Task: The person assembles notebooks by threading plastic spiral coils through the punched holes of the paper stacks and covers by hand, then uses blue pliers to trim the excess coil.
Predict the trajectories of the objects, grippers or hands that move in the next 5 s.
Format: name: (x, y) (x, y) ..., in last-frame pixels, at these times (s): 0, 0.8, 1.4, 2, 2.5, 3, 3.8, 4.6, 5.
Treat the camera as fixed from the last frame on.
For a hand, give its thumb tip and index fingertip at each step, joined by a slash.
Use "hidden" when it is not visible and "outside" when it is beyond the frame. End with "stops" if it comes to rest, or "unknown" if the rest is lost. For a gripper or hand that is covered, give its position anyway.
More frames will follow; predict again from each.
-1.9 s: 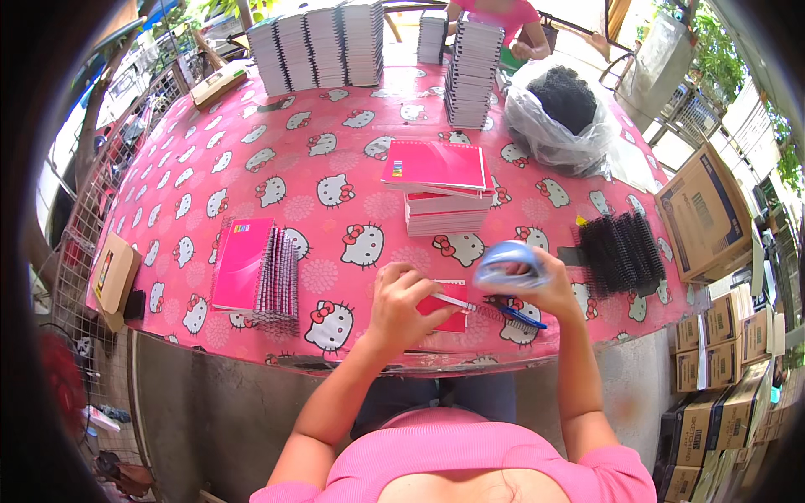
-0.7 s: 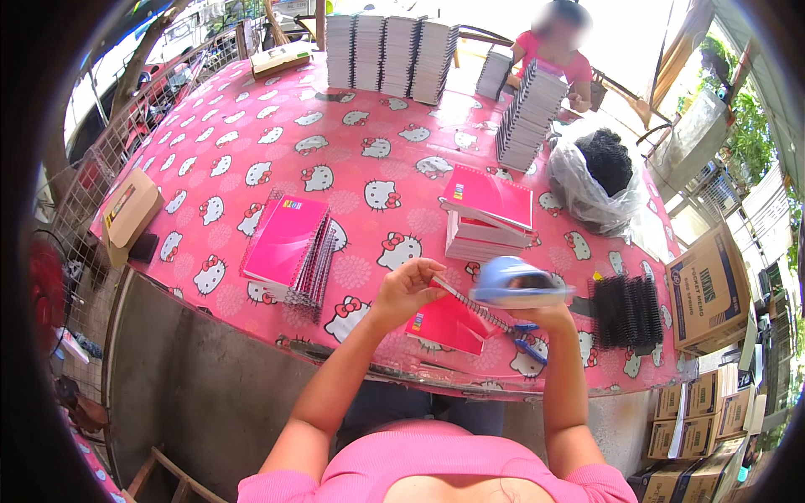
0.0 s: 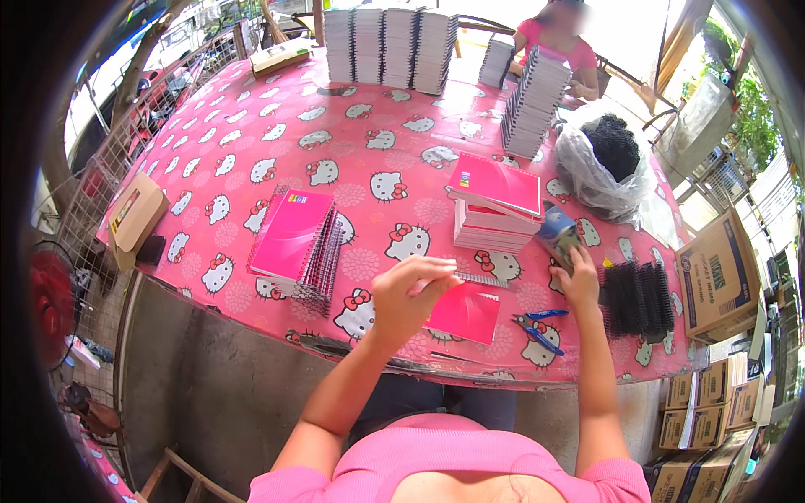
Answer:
blue-handled pliers: (536, 327) (487, 335) (526, 320) (544, 322) stops
pink notebook: (460, 282) (453, 285) (268, 226) (285, 234) stops
pink notebook: (463, 316) (463, 316) (463, 316) (463, 316) (463, 316) (450, 316) (449, 302) stops
left hand: (450, 281)/(449, 267) (460, 314)/(450, 313) (231, 245)/(224, 255) (233, 252)/(243, 238) (216, 279)/(208, 256) (431, 303)/(428, 263) (459, 311)/(462, 301) (469, 319)/(466, 306) (469, 319)/(465, 308)
right hand: (558, 268)/(572, 243) (486, 354)/(490, 327) (524, 332)/(540, 307) (357, 237)/(355, 206) (441, 299)/(436, 252) (465, 333)/(473, 302) (468, 327)/(477, 303) (502, 326)/(500, 310) (498, 325)/(491, 309)

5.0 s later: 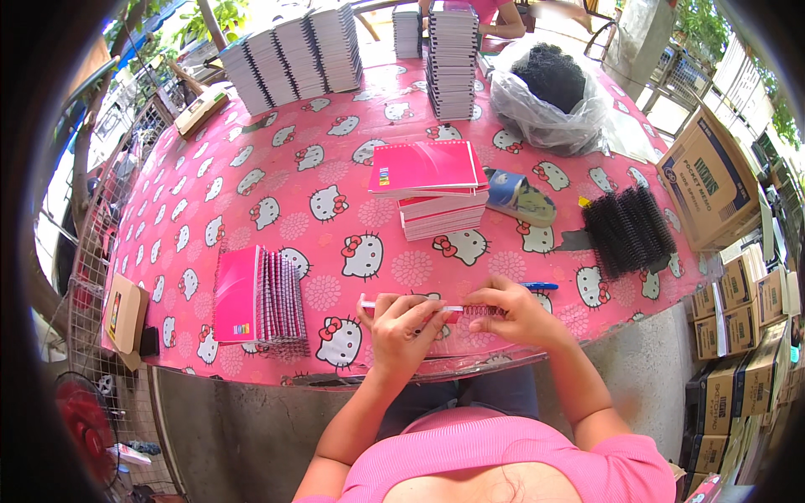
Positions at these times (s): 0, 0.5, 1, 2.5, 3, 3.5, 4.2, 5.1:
blue slide slipper: (518, 197) (518, 197) (518, 197) (512, 261) (545, 204) (521, 198) stops
blue-handled pliers: (538, 288) (538, 288) (538, 288) (538, 288) (538, 288) (521, 295) (439, 340) (525, 298)
pink notebook: (413, 311) (410, 311) (407, 314) (429, 309) (441, 298) (397, 298) (402, 301) (259, 257)
black spiral coil: (478, 311) (469, 309) (472, 312) (451, 307) (445, 284) (420, 294) (424, 292) (308, 264)
left hand: (445, 315)/(437, 305) (440, 318)/(433, 299) (440, 324)/(431, 305) (421, 306)/(409, 290) (403, 300)/(396, 280) (418, 325)/(409, 316) (416, 327)/(412, 319) (215, 379)/(192, 354)
right hand: (479, 311)/(465, 297) (461, 313)/(464, 301) (483, 276)/(485, 263) (475, 289)/(468, 267) (510, 221)/(519, 199) (515, 301)/(543, 275) (451, 352)/(448, 321) (264, 226)/(269, 187)

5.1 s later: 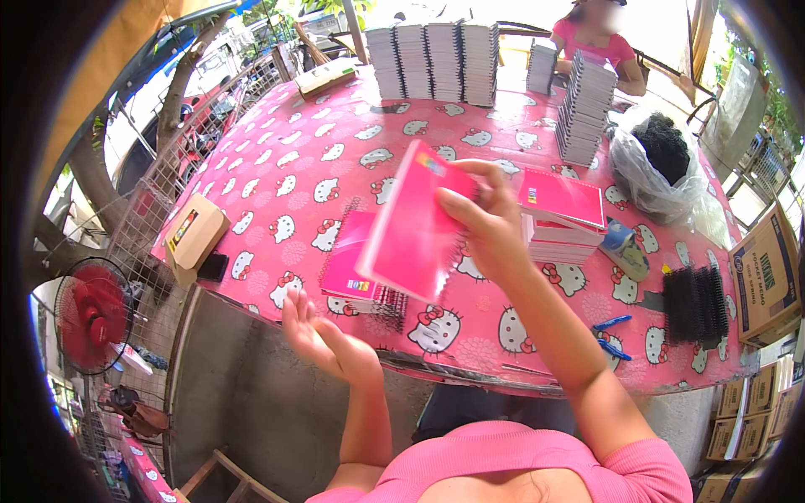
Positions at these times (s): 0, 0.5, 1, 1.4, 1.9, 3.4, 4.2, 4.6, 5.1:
pink notebook: (416, 223) (369, 249) stops
pink notebook: (561, 197) (561, 197) (561, 197) (555, 201) (541, 264) (556, 260) (563, 261) (563, 260) (553, 256)
stack of unbound pink notebooks: (561, 238) (561, 238) (561, 238) (558, 239) (538, 299) (572, 303) stops
black spiral coil: (458, 245) (394, 259) stops
black spiral coil: hidden hidden hidden hidden hidden hidden (636, 269) (627, 276) (608, 267)
left hand: (322, 319)/(294, 288) (326, 268)/(334, 262) (432, 269)/(411, 212) (511, 192)/(531, 214) (492, 248)/(517, 253) (582, 266)/(581, 245) (586, 267)/(588, 249) (585, 269)/(587, 247) (581, 270)/(582, 243)
right hand: (438, 197)/(446, 166) (387, 205)/(387, 205) (640, 195)/(621, 205) (618, 203)/(569, 220) (597, 264)/(555, 269) (669, 297)/(677, 293) (633, 278)/(635, 261) (627, 275)/(622, 269) (607, 268)/(613, 259)

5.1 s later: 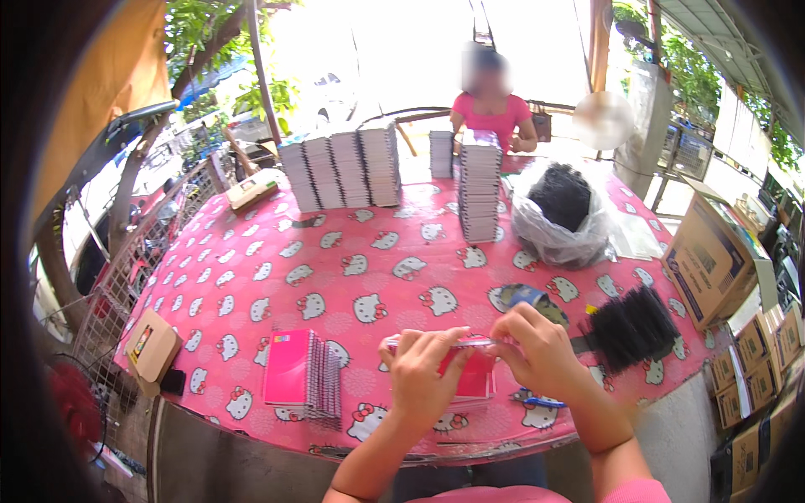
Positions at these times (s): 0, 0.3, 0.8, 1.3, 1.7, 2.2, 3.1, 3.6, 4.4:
blue slide slipper: (532, 303) (532, 303) (532, 303) (528, 293) (566, 298) (471, 301) (512, 330) stops
blue-handled pliers: (537, 400) (537, 400) (537, 400) (537, 400) (537, 400) (537, 400) (537, 400) (520, 407) (542, 388)
pink notebook: (440, 347) (442, 349) (449, 354) (448, 353) (450, 346) (453, 354) (436, 340) (439, 356) (283, 363)
black spiral coil: (494, 343) (489, 347) (489, 346) (492, 342) (492, 339) (458, 336) (476, 345) (460, 365) (308, 369)
left hand: (471, 351)/(464, 329) (470, 349)/(466, 333) (473, 353)/(468, 338) (481, 350)/(461, 335) (478, 347)/(457, 335) (434, 342)/(420, 323) (455, 401)/(450, 395) (457, 395)/(442, 388) (245, 368)/(250, 383)
right hand: (493, 345)/(498, 335) (484, 354)/(496, 339) (548, 282)/(551, 280) (537, 303)/(544, 288) (531, 310)/(524, 291) (503, 308)/(490, 288) (545, 393)/(552, 355) (511, 423)/(523, 394) (541, 392)/(556, 371)

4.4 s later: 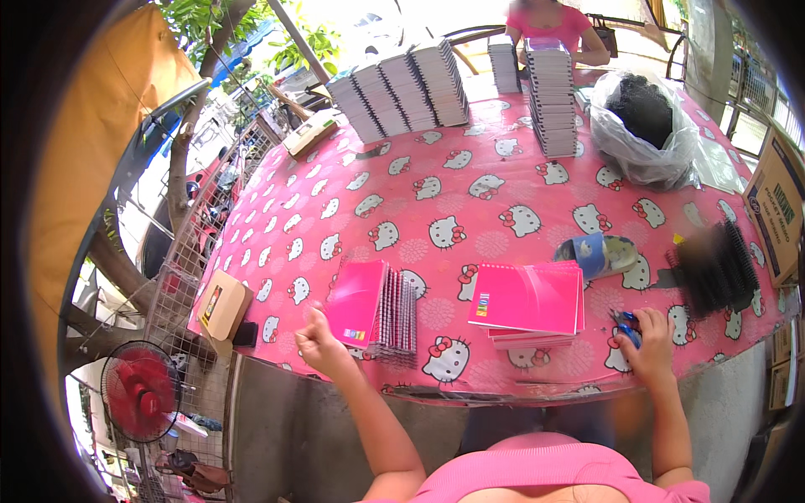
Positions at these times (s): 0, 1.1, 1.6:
pink notebook: (523, 298) (534, 278) (513, 266)
left hand: (313, 312)/(319, 327) (508, 292)/(476, 237) (554, 268)/(548, 254)
right hand: (623, 330)/(641, 307) (567, 285)/(581, 263) (624, 266)/(636, 252)

